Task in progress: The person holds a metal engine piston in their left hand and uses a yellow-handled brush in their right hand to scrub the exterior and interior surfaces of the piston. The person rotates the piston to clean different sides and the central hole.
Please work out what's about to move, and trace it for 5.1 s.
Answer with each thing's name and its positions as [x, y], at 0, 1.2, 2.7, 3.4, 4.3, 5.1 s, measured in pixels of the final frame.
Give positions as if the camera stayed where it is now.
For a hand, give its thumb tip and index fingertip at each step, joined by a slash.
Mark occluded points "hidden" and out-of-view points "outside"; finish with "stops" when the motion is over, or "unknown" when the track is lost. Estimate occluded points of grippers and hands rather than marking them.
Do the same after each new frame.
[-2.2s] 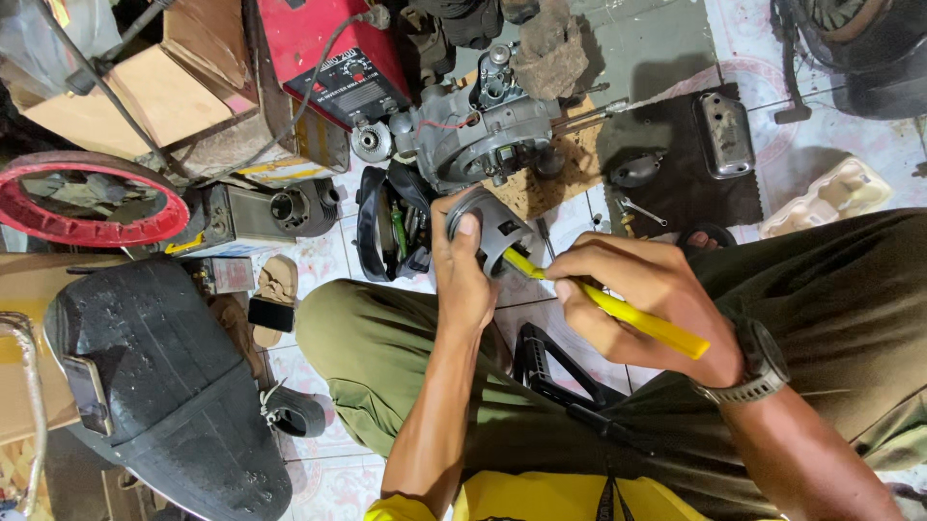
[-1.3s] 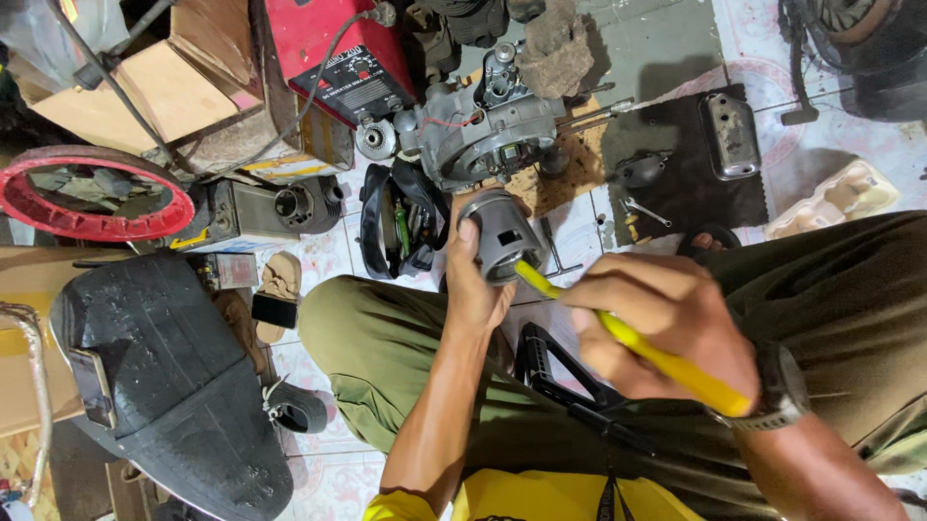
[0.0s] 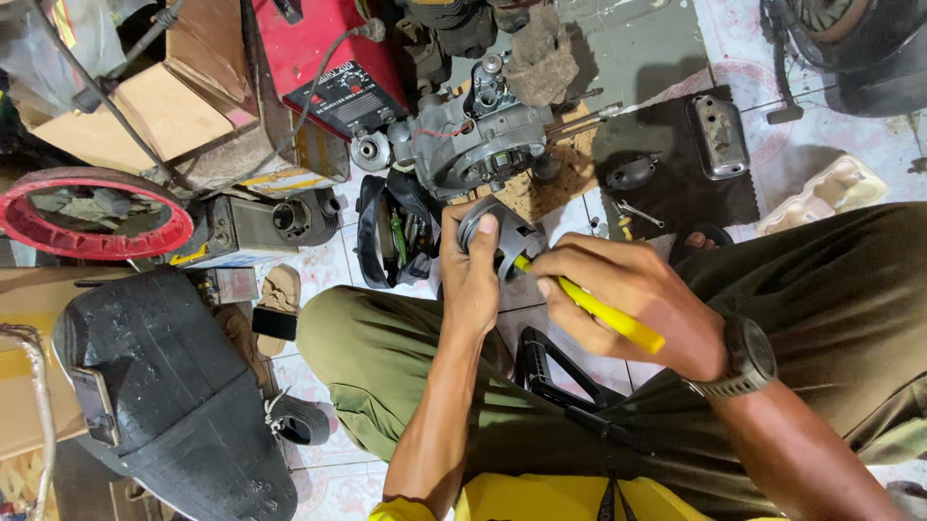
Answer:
grey metal engine piston: [507, 237] [499, 228] [549, 232] [537, 239] stops
yellow-handled brush: [584, 300] [690, 280] [663, 292] [598, 328] [601, 317] [599, 310]
left hand: [486, 221]/[489, 218] [463, 206]/[505, 203] [488, 226]/[517, 190] [499, 217]/[535, 189] stops
right hand: [548, 284]/[532, 277] [641, 253]/[635, 236] [631, 253]/[621, 251] [567, 303]/[568, 294] [566, 287]/[561, 281] [568, 283]/[561, 274]

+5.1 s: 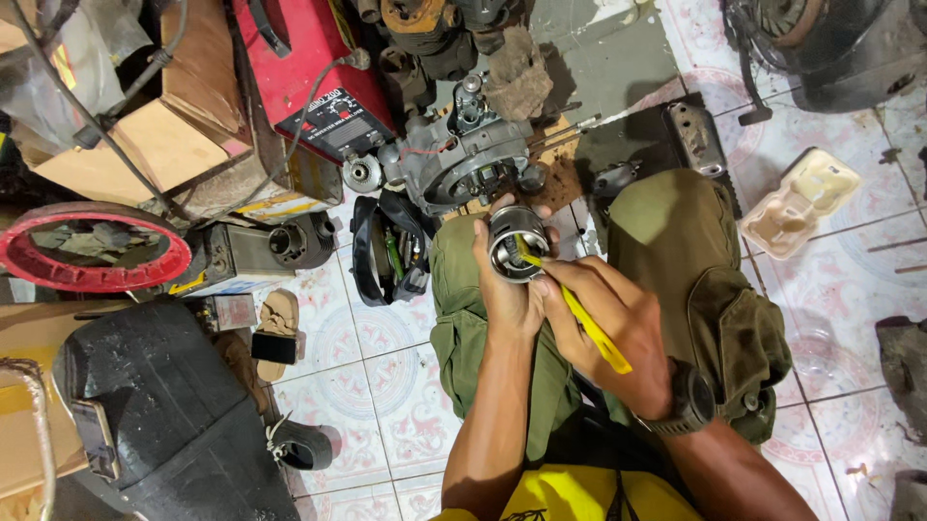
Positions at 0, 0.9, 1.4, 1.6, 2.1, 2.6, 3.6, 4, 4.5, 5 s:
yellow-handled brush: [574, 305] [560, 307] [571, 315] [610, 325] [593, 319] [588, 340] [564, 332] [568, 339] [580, 326] [584, 323]
left hand: [478, 224]/[512, 201] [479, 222]/[515, 194] [478, 222]/[518, 193] [477, 222]/[521, 196] [484, 223]/[526, 197] [477, 237]/[504, 199] [472, 243]/[493, 206] [477, 237]/[504, 205] [487, 230]/[512, 202] [490, 233]/[519, 203]
right hand: [543, 281]/[536, 273] [538, 291]/[534, 283] [546, 300]/[542, 291] [574, 304]/[566, 295] [556, 304]/[559, 304] [559, 313]/[561, 313] [538, 313]/[538, 298] [540, 312]/[559, 322] [548, 304]/[559, 299] [547, 299]/[563, 299]

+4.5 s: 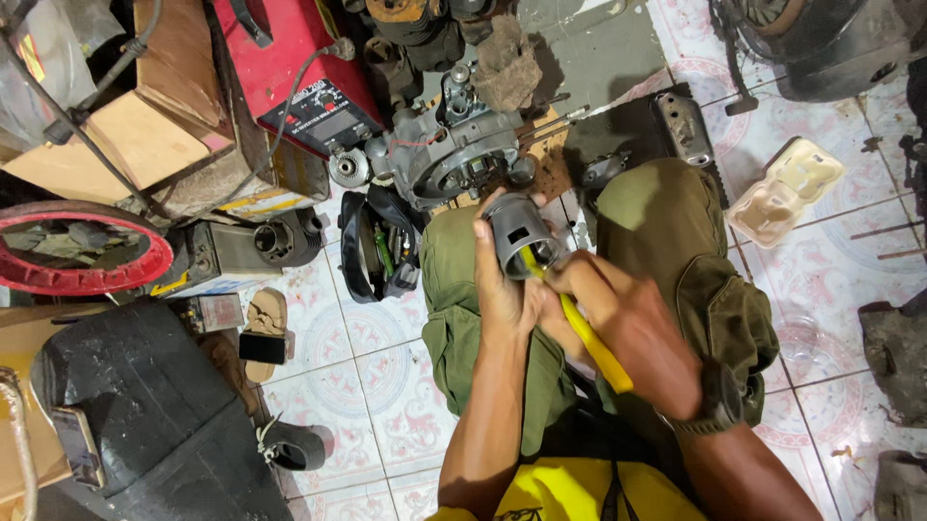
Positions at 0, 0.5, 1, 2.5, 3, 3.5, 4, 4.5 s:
grey metal engine piston: [521, 236] [526, 240] [508, 239] [522, 244] [514, 244] [502, 237] [516, 240] [515, 240]
yellow-handled brush: [575, 318] [580, 315] [626, 350] [585, 322] [582, 320] [597, 328] [577, 321] [571, 332]
left hand: [479, 223]/[504, 194] [483, 225]/[511, 194] [470, 227]/[496, 195] [483, 232]/[504, 206] [476, 231]/[495, 204] [455, 226]/[483, 194] [469, 225]/[501, 197] [467, 225]/[498, 196]
right hand: [543, 297]/[553, 291] [542, 291]/[558, 291] [586, 330]/[590, 319] [547, 292]/[538, 277] [547, 294]/[538, 285] [561, 316]/[562, 288] [546, 305]/[535, 285] [537, 309]/[560, 317]

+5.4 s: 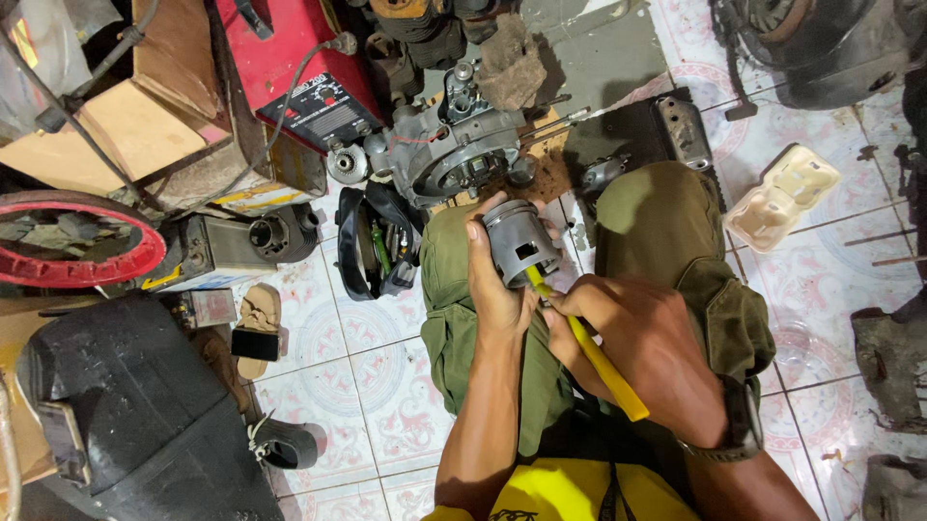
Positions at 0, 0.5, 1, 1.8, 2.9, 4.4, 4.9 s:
right hand: [548, 315]/[569, 323] [547, 311]/[574, 326] [535, 295]/[546, 299] [547, 313]/[567, 325] [543, 302]/[572, 319] [545, 310]/[567, 318] [538, 301]/[556, 303]

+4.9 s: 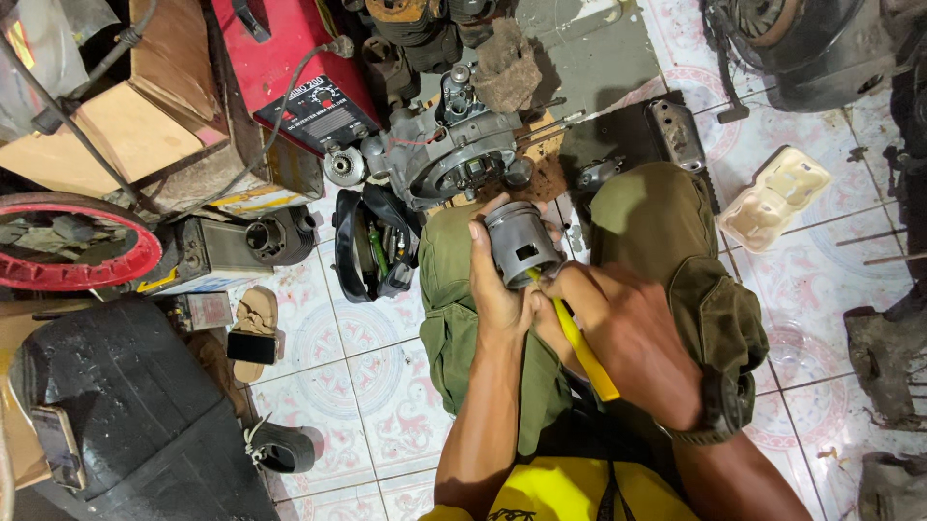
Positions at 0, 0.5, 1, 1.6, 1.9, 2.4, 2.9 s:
yellow-handled brush: [569, 329] [570, 330] [685, 373] [631, 329] [591, 311] [573, 337] [568, 330]
right hand: [536, 298]/[553, 300] [539, 299]/[554, 296] [640, 340]/[668, 339] [592, 317]/[593, 303] [555, 300]/[554, 287] [542, 307]/[562, 312] [537, 304]/[559, 313]

